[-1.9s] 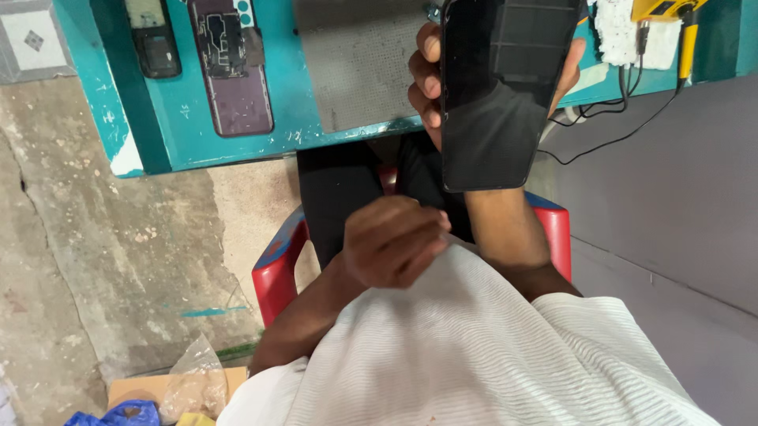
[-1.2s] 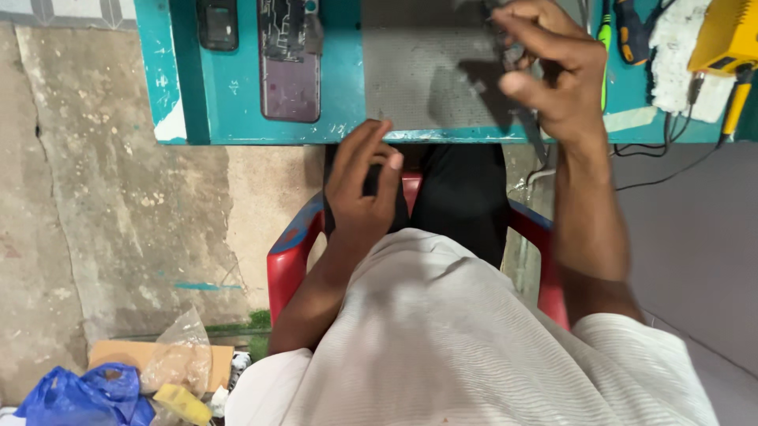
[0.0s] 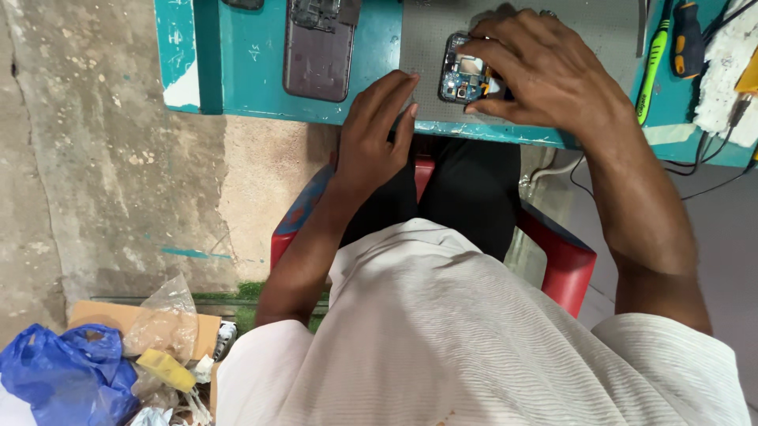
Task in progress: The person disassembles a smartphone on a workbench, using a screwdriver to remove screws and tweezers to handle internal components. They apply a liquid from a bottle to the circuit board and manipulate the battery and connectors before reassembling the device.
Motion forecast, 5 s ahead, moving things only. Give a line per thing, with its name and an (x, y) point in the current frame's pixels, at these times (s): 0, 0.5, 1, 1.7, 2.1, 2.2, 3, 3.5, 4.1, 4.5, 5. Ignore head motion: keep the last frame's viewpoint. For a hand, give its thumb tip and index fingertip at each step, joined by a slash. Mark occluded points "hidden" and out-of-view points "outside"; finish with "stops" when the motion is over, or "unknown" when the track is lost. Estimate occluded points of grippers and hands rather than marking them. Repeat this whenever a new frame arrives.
opened smartphone with exposed internals: (488, 73) (487, 69) (487, 73) (486, 69) (483, 69) (482, 69) (473, 69) (491, 80) (514, 80) stops
left hand: (412, 107)/(413, 77) (391, 99)/(410, 74) (435, 96)/(438, 57) (445, 102)/(446, 64) (451, 115)/(442, 65) (446, 112)/(442, 65) (428, 79)/(428, 58) (477, 314)/(508, 308) (331, 194)/(330, 168) (371, 172)/(377, 147) (427, 142)/(444, 133)
right hand: (474, 114)/(469, 51) (477, 110)/(459, 71) (472, 116)/(474, 59) (459, 116)/(462, 65) (462, 119)/(465, 67) (461, 118)/(465, 68) (456, 114)/(462, 71) (486, 112)/(509, 74) (556, 206)/(550, 134) (478, 183)/(498, 149) (589, 106)/(585, 106)

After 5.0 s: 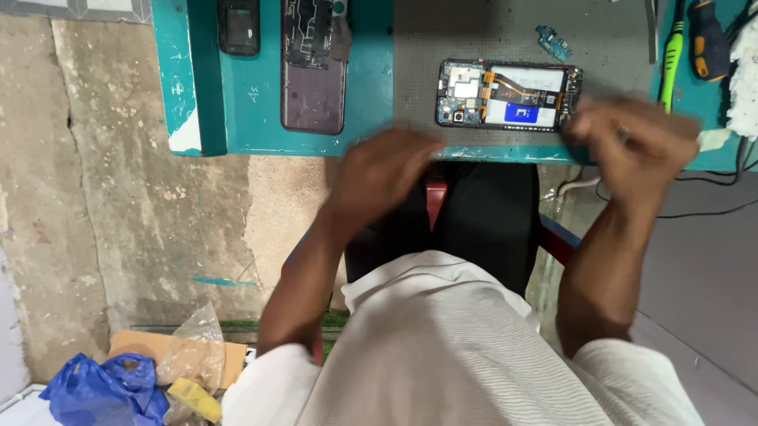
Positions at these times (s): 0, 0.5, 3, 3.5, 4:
opened smartphone with exposed internals: (507, 96) (507, 96) (522, 66) (497, 119) (501, 92)
left hand: (419, 158)/(434, 149) (420, 6)/outside unknown
right hand: (587, 110)/(584, 111) (709, 46)/(713, 18) (592, 67)/(599, 60) (547, 163)/(560, 127) (556, 130)/(565, 100)

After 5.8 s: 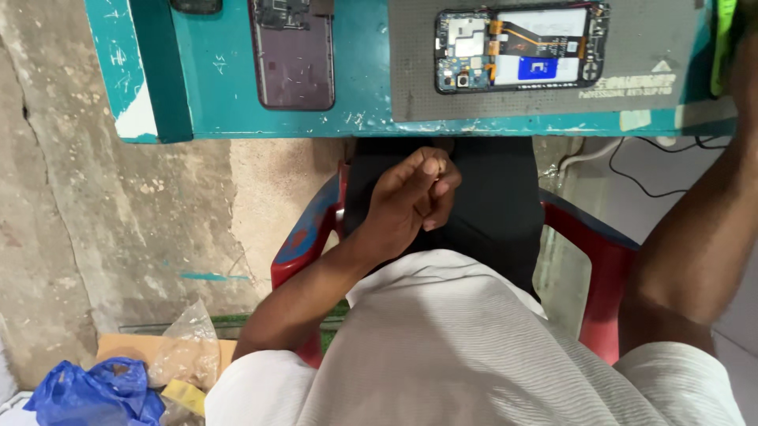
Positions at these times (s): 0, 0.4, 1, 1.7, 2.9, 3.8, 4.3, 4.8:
opened smartphone with exposed internals: (521, 49) (521, 49) (521, 49) (521, 49) (521, 49) (515, 31) (513, 34) (505, 36)
black and orange screwdriver: hidden (672, 158) (540, 231) (537, 230) (590, 227) (580, 25) (568, 33) (547, 18)
left hand: (426, 161)/(441, 177) (414, 154)/(435, 168) (421, 159)/(439, 173) (420, 158)/(438, 174) (464, 193)/(463, 185) (432, 70)/(460, 49) (435, 74)/(455, 51) (417, 79)/(457, 30)

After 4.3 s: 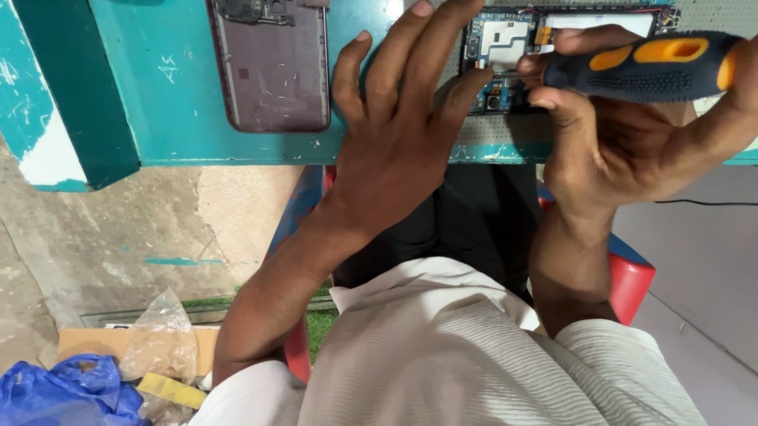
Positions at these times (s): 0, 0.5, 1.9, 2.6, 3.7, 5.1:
black and orange screwdriver: (618, 67) (602, 57) (569, 48) (572, 50) (570, 45) hidden
left hand: (440, 96)/(467, 71) (418, 99)/(474, 48) (396, 97)/(461, 63) (393, 98)/(460, 63) (429, 98)/(468, 64) (485, 132)/(458, 115)
right hand: (559, 66)/outside (533, 75)/(746, 39) (540, 73)/(643, 25) (519, 85)/(620, 25) (524, 84)/(606, 24) unknown

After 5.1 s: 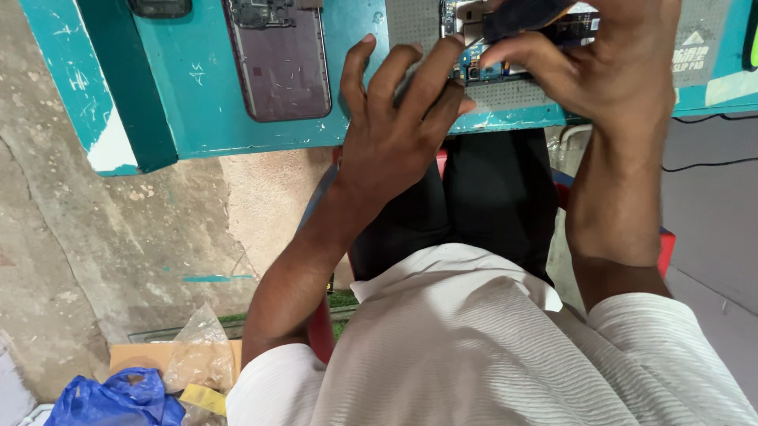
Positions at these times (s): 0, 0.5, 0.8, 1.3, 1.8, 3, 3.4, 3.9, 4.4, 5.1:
opened smartphone with exposed internals: (515, 41) (518, 41) (518, 38) (517, 40) (515, 40) (513, 39) (510, 45) (529, 44) (546, 38) (528, 34)
black and orange screwdriver: hidden (520, 16) (519, 14) (517, 15) (503, 15) (502, 15) (503, 38) outside outside outside
left hand: (468, 109)/(443, 97) (463, 108)/(444, 98) (462, 107)/(447, 96) (463, 110)/(449, 97) (461, 109)/(450, 99) (460, 113)/(451, 100) (460, 112)/(451, 100) (462, 110)/(452, 99) (452, 92)/(453, 18) (438, 62)/outside

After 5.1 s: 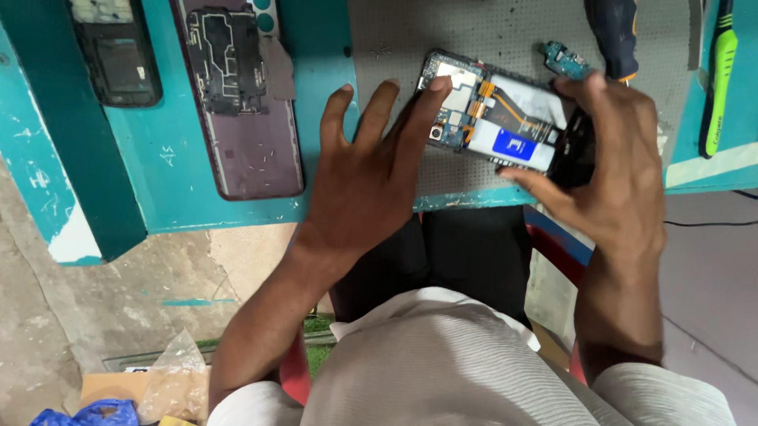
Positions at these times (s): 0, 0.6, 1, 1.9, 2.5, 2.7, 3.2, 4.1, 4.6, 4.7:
opened smartphone with exposed internals: (500, 116) (483, 114) (475, 115) (474, 116) (477, 116) (476, 115) (457, 117) (485, 119) stops
left hand: (410, 134)/(431, 82) (427, 137)/(436, 95) (439, 147)/(447, 96) (442, 156)/(447, 96) (443, 157)/(448, 101) (448, 156)/(452, 104) (482, 141)/(467, 114) (481, 144)/(497, 125) stops
right hand: (498, 178)/(595, 77) (548, 116)/(588, 72) (478, 118)/(493, 89) (482, 123)/(502, 92) (484, 116)/(500, 97) (489, 113)/(507, 101) (486, 124)/(504, 114) unknown

